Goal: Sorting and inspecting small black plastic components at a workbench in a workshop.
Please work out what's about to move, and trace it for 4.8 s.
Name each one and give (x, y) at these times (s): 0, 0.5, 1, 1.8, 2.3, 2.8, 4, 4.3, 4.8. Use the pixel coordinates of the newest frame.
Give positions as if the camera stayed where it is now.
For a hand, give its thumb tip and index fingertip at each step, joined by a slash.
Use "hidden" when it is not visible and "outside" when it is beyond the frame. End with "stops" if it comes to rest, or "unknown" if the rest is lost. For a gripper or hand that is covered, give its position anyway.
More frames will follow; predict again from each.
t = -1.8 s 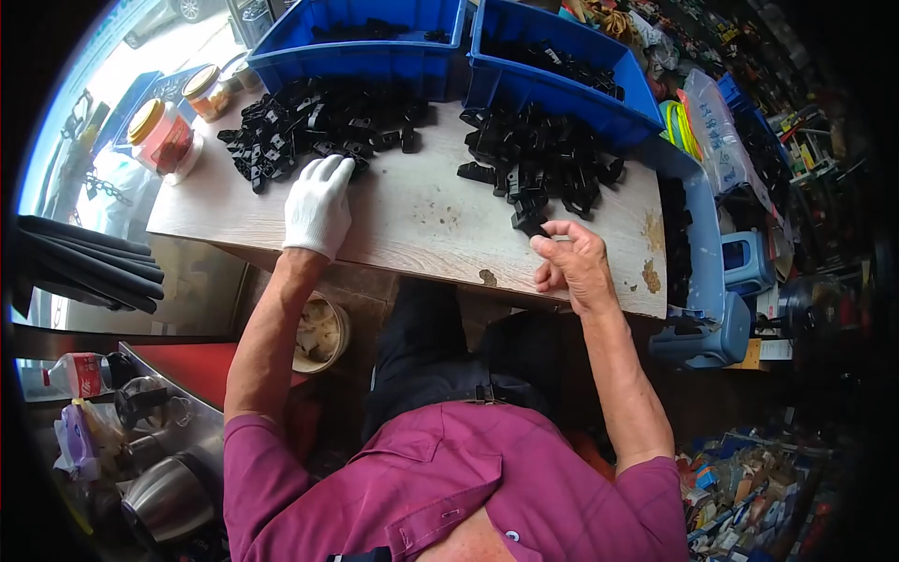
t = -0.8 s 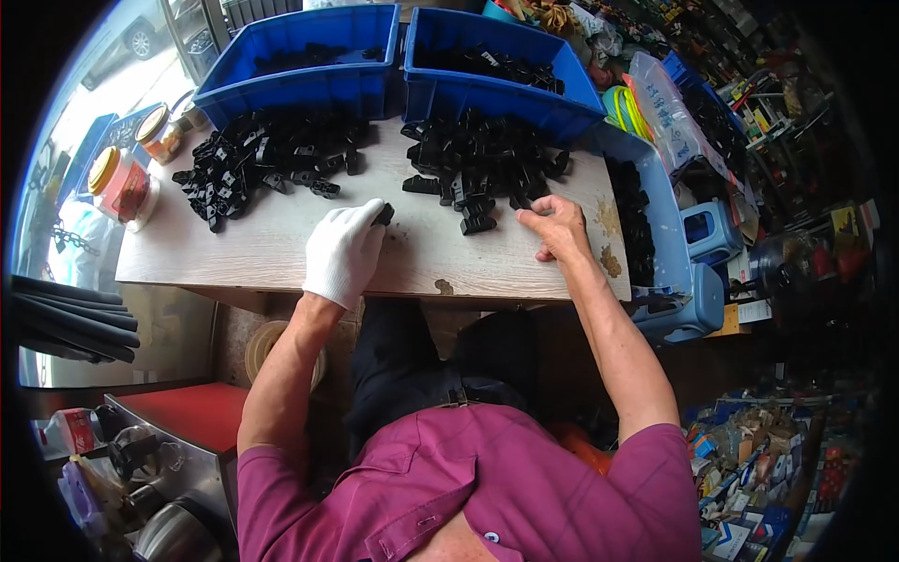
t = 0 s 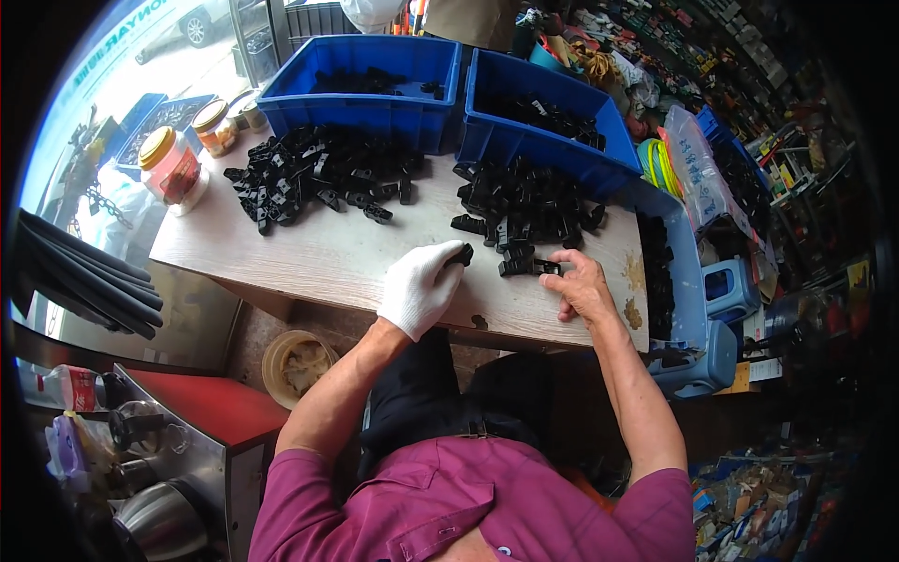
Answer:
small black plastic insert: (462, 254) (457, 255) (507, 278) hidden hidden hidden hidden hidden hidden
black plastic clip housing: (549, 267) (532, 274) (516, 284) (528, 286) (522, 284) (562, 266) hidden hidden hidden
small black plastic insert: (378, 214) (378, 214) (378, 214) (378, 214) (378, 214) (389, 218) (487, 261) (494, 262) hidden
left hand: (457, 264)/(459, 241) (449, 266)/(453, 241) (490, 288)/(507, 271) (497, 293)/(524, 278) (493, 301)/(516, 278) (374, 226)/(385, 213) (474, 268)/(483, 246) (477, 267)/(491, 250) (487, 271)/(504, 260)
right hand: (545, 278)/(551, 259) (533, 284)/(539, 275) (509, 295)/(511, 282) (517, 296)/(514, 280) (513, 296)/(512, 281) (565, 274)/(568, 272) (510, 269)/(516, 275) (508, 275)/(512, 266) (508, 281)/(506, 265)

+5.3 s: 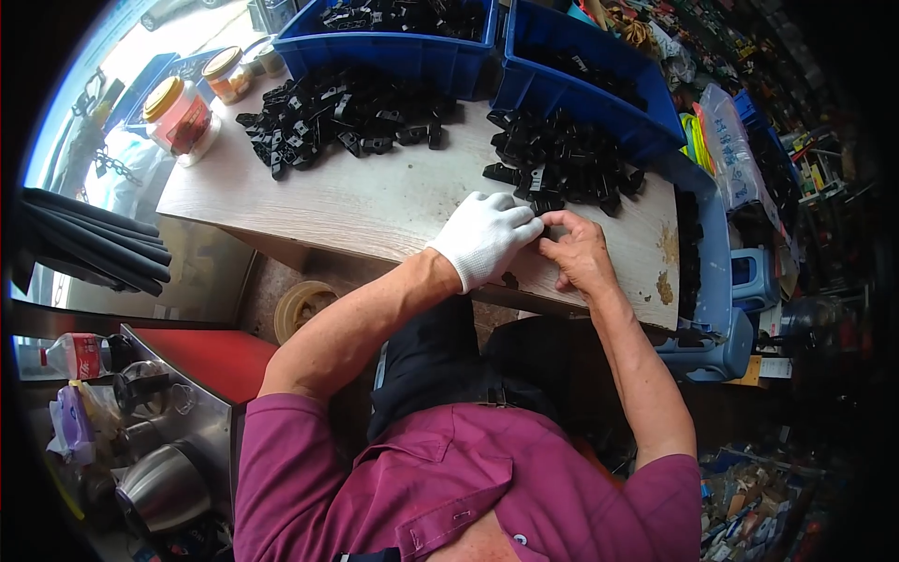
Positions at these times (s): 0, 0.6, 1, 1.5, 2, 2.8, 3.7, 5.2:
black plastic clip housing: (542, 232) (605, 226) hidden hidden hidden hidden hidden hidden
small black plastic insert: hidden hidden (462, 161) (465, 168) (472, 167) (487, 179) (510, 194) hidden
black plastic clip housing: hidden (546, 205) (546, 205) (546, 205) (535, 208) (533, 212) (535, 212) (557, 220)
left hand: (518, 248)/(539, 223) (429, 147)/(441, 134) (443, 153)/(457, 144) (456, 171)/(452, 164) (466, 174)/(460, 162) (475, 188)/(483, 176) (502, 204)/(509, 181) (422, 163)/(435, 144)
right hand: (539, 243)/(538, 224) (609, 235)/(614, 234) (668, 236)/(669, 237) (556, 213)/(564, 200) (548, 216)/(556, 207) (539, 215)/(546, 200) (543, 226)/(553, 211) (560, 233)/(569, 226)

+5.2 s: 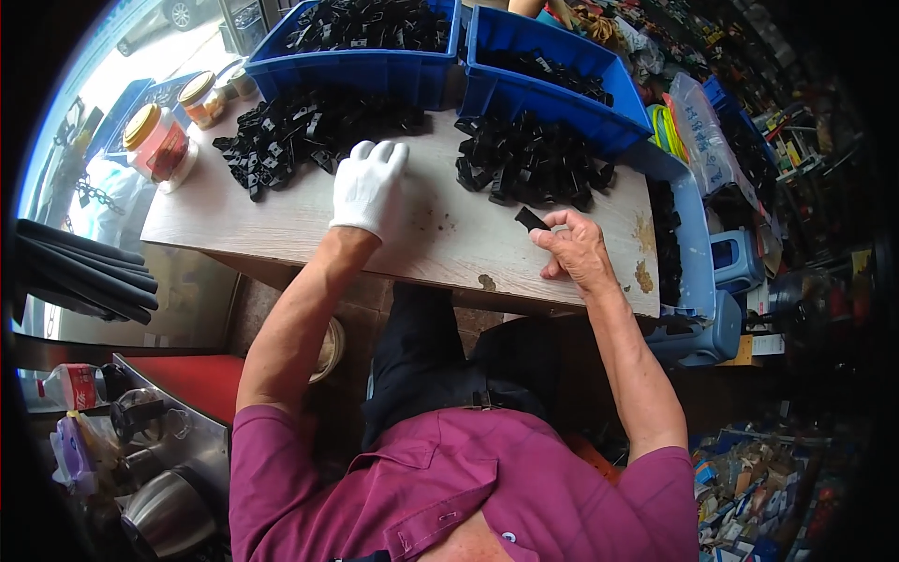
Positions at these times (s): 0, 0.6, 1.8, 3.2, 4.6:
small black plastic insert: hidden (417, 173) (467, 187) hidden hidden
black plastic clip housing: hidden hidden (588, 200) (517, 229) hidden
left hand: (396, 175)/(408, 155) (412, 177)/(407, 171) (459, 198)/(463, 181) (491, 242)/(508, 223) (400, 172)/(405, 158)
right hand: (536, 233)/(545, 225) (619, 213)/(622, 217) (586, 205)/(593, 212) (502, 239)/(504, 225) (590, 185)/(602, 186)

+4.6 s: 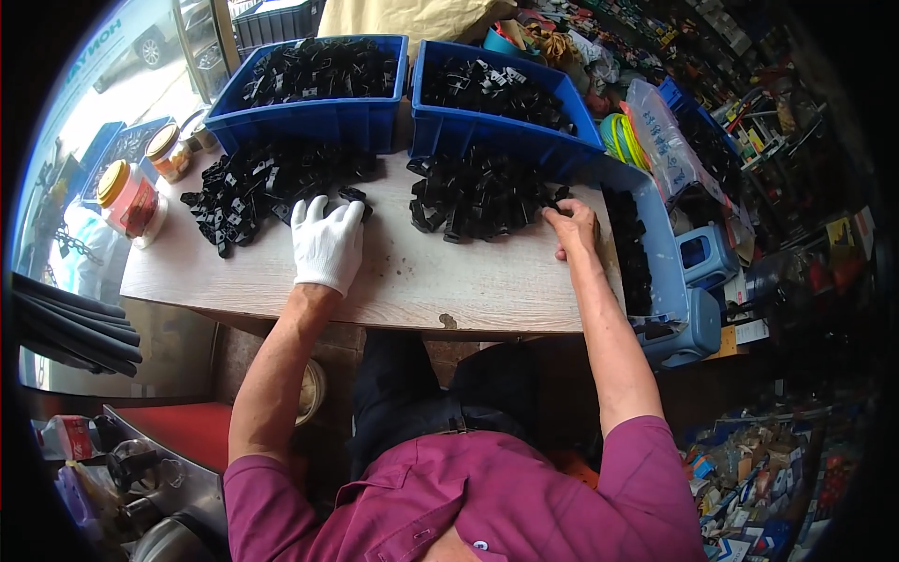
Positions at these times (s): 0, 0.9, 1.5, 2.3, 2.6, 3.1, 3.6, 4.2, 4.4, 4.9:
small black plastic insert: (362, 209) (490, 268) hidden hidden hidden hidden hidden hidden hidden hidden
black plastic clip housing: (559, 211) (500, 269) (509, 275) (543, 245) hidden hidden hidden hidden hidden hidden
small black plastic insert: hidden hidden hidden hidden hidden (379, 202) (384, 196) (441, 246) (451, 254) (513, 281)
black plastic clip housing: hidden hidden hidden hidden hidden (565, 201) (560, 203) (557, 229) (563, 236) (521, 282)
left hand: (355, 220)/(358, 206) (480, 270)/(495, 258) (484, 282)/(504, 270) (357, 209)/(369, 188) (362, 212)/(376, 193) (366, 210)/(376, 198) (373, 205)/(375, 192) (431, 260)/(433, 235) (443, 269)/(446, 245) (500, 282)/(511, 271)
right hand: (544, 209)/(557, 208) (498, 281)/(497, 269) (498, 282)/(498, 270) (546, 251)/(552, 254) (626, 229)/(630, 233) (568, 212)/(576, 192) (564, 205)/(571, 204) (555, 240)/(563, 236) (560, 247)/(567, 243) (518, 295)/(518, 282)

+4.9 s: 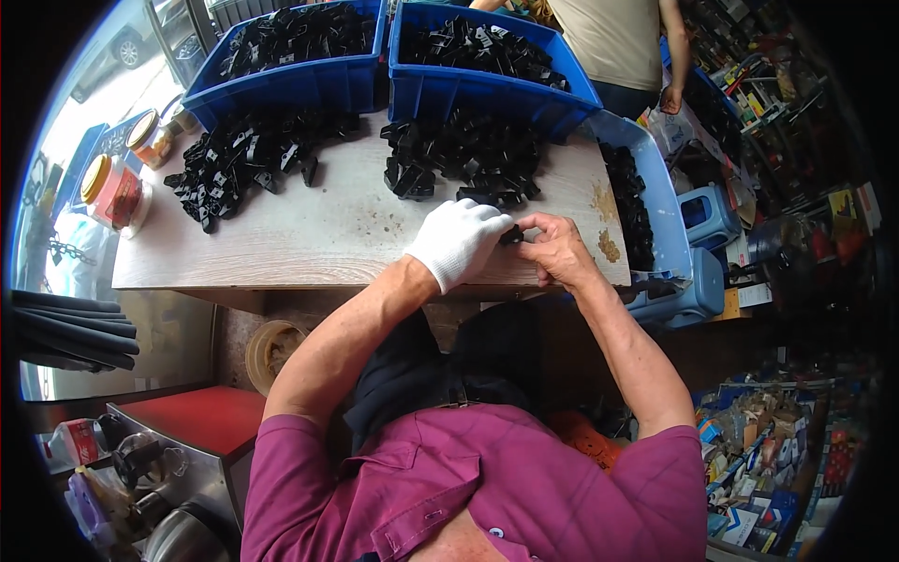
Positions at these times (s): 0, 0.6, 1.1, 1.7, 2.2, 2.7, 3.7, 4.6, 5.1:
black plastic clip housing: (517, 235) (521, 237) (557, 210) hidden hidden hidden hidden hidden hidden
small black plastic insert: hidden hidden hidden hidden hidden hidden hidden (367, 192) (486, 229)
black plastic clip housing: hidden hidden hidden hidden hidden hidden (515, 205) (505, 216) (495, 231)
left hand: (494, 235)/(505, 223) (496, 251)/(512, 232) (445, 215)/(453, 184) (440, 77)/(436, 49) (443, 93)/(437, 72) (317, 179)/(325, 160) (327, 191)/(346, 174) (366, 202)/(368, 179) (466, 236)/(487, 220)
right hand: (514, 248)/(513, 235) (520, 248)/(514, 233) (559, 217)/(565, 215) (608, 205)/(609, 207) (542, 203)/(550, 198) (520, 214)/(523, 199) (516, 217)/(522, 201) (508, 232)/(516, 220) (494, 242)/(490, 226)

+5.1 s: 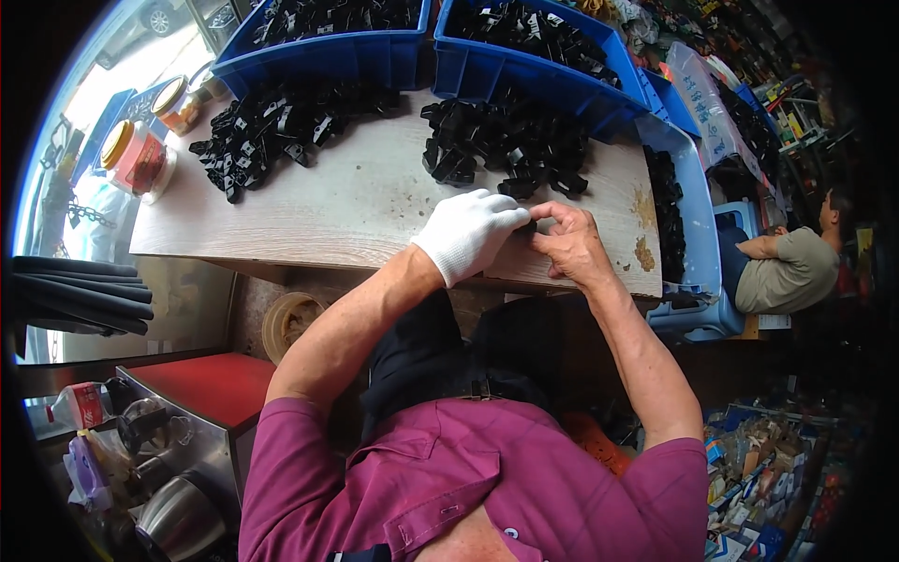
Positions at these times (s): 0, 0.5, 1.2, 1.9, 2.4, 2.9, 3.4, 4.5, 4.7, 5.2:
black plastic clip housing: (532, 226) (537, 224) (527, 223) (619, 190) hidden hidden hidden hidden hidden hidden
small black plastic insert: hidden hidden hidden hidden (373, 155) (397, 172) (413, 168) (517, 198) (520, 202) (539, 199)
black plastic clip housing: hidden hidden hidden (569, 185) (569, 185) (565, 183) (564, 204) (525, 229) (523, 231) hidden
left hand: (503, 229)/(525, 214) (511, 229)/(528, 215) (492, 216)/(509, 194) (362, 142)/(370, 132) (351, 158)/(378, 136) (374, 159)/(400, 142) (394, 174)/(406, 159) (510, 212)/(511, 190) (512, 212)/(513, 191) (526, 208)/(528, 190)
right hand: (530, 237)/(527, 220) (534, 236)/(528, 218) (527, 235)/(531, 221) (619, 197)/(622, 201) (581, 194)/(585, 187) (564, 195)/(567, 197) (565, 200)/(575, 201) (533, 210)/(533, 238) (530, 220)/(534, 238) (537, 223)/(536, 229)

